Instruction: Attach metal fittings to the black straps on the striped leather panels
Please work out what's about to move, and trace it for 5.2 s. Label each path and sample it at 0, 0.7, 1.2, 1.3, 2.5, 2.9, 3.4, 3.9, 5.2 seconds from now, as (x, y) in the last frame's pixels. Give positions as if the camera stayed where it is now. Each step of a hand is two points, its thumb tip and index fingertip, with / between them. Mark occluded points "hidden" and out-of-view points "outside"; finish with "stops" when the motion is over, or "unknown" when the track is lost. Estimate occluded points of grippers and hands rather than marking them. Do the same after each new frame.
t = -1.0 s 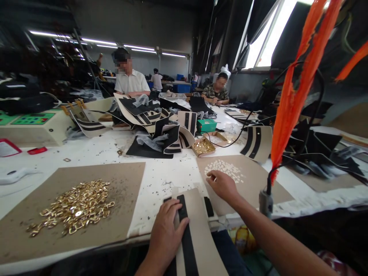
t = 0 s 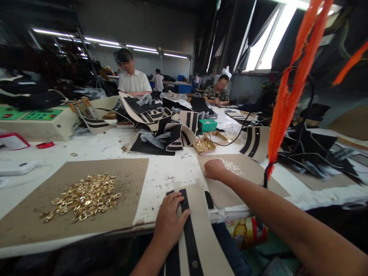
beige panel with black stripes: (195, 236) (195, 251) (194, 237) (195, 239) (197, 251) (195, 252) (193, 251) (192, 244) (193, 249)
gray electric screwdriver: (262, 199) (262, 199) (262, 199) (262, 199) (216, 175) (198, 173) (195, 174) (191, 173) (251, 192)
right hand: (206, 172)/(207, 171) (188, 202)/(186, 204) (187, 201)/(186, 202) (186, 200)/(186, 200) (202, 178)/(202, 171) (180, 178)/(185, 182) (178, 183)/(184, 187) (175, 188)/(181, 189) (245, 199)/(246, 191)

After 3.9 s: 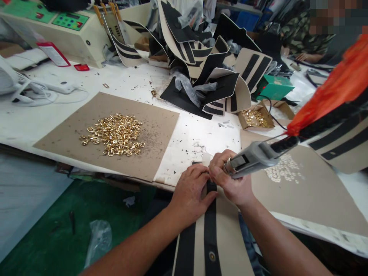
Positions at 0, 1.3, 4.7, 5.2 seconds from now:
beige panel with black stripes: (219, 92) (219, 92) (139, 270) (161, 246)
gray electric screwdriver: (251, 159) (321, 212) hidden hidden
left hand: (218, 192)/(218, 174) (214, 197)/(219, 188) outside/(104, 217) unknown
right hand: (212, 169)/(220, 172) (321, 227)/(314, 209) outside (134, 153)/(133, 147)

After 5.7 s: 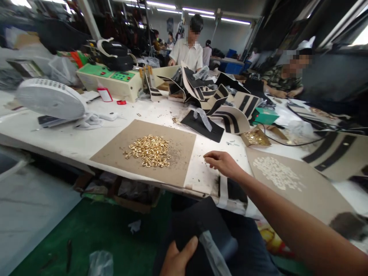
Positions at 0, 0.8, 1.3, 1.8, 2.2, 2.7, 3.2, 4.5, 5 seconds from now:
beige panel with black stripes: (202, 236) (221, 244) (222, 242) (222, 240) (223, 239) (226, 241) (254, 243) (244, 226) (244, 220)
gold metal fitting: (204, 157) (237, 184) (241, 183) (240, 182) (239, 183) (248, 191) (248, 191) hidden hidden
left hand: (193, 236)/(195, 229) (216, 248)/(207, 234) unknown
right hand: (207, 161)/(204, 161) (235, 186)/(231, 184) (238, 185)/(235, 185) (236, 184)/(236, 188) (236, 185)/(237, 189) (247, 186)/(241, 179) outside/(243, 217) (242, 183)/(243, 186) (238, 183)/(242, 187)

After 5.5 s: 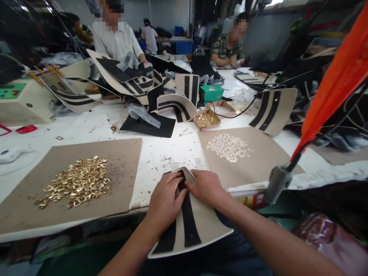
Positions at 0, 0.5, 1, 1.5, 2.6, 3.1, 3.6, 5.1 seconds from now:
beige panel with black stripes: (190, 215) (189, 212) (190, 213) (190, 212) (188, 219) (186, 209) (190, 216) (186, 226)
gray electric screwdriver: (278, 184) (278, 184) (278, 184) (278, 184) (278, 184) (274, 173) (270, 161) (194, 160)
small metal washer: hidden hidden hidden (217, 156) (181, 187) (180, 188) (180, 188) hidden
left hand: (183, 188)/(185, 178) (183, 190)/(182, 181) (183, 192)/(182, 182) (184, 193)/(182, 183) (184, 201)/(181, 188) (182, 205)/(180, 190) (185, 196)/(183, 184) (184, 192)/(182, 178)
right hand: (187, 181)/(190, 180) (224, 159)/(221, 155) (221, 160)/(219, 158) (220, 160)/(219, 161) (184, 188)/(183, 184) unknown

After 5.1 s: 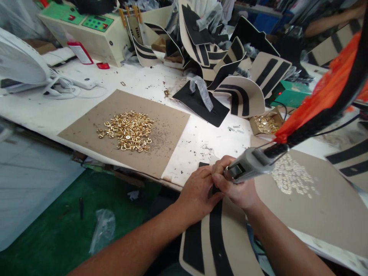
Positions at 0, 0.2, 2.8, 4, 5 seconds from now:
beige panel with black stripes: (217, 230) (219, 233) hidden (202, 242) (202, 241)
gray electric screwdriver: (247, 166) hidden hidden outside outside
gold metal fitting: hidden hidden (148, 143) (221, 182) (218, 182)

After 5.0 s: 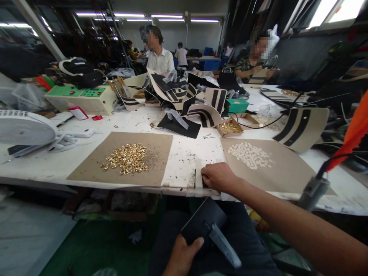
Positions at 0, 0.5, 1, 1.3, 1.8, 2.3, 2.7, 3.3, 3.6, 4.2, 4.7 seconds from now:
beige panel with black stripes: (205, 226) (206, 227) (210, 236) (200, 233) (216, 267) (220, 250) (216, 222) (215, 210) (215, 210) (213, 209) (213, 202)
left hand: (203, 241)/(203, 227) (204, 241)/(204, 228) (211, 256)/(207, 235) (200, 241)/(198, 229) (212, 234)/(204, 205) (207, 207)/(202, 199) (204, 184)/(201, 185) (201, 175)/(200, 171) (201, 174)/(199, 168) (202, 175)/(200, 157) (207, 177)/(205, 170)
right hand: (205, 177)/(205, 179) (206, 177)/(202, 177) (207, 178)/(206, 179) (224, 186)/(218, 178) (214, 214)/(203, 211) (217, 207)/(212, 204) (212, 182)/(214, 186) (210, 172)/(210, 173) (209, 172)/(210, 172) (209, 172)/(211, 171) (242, 165)/(241, 165)

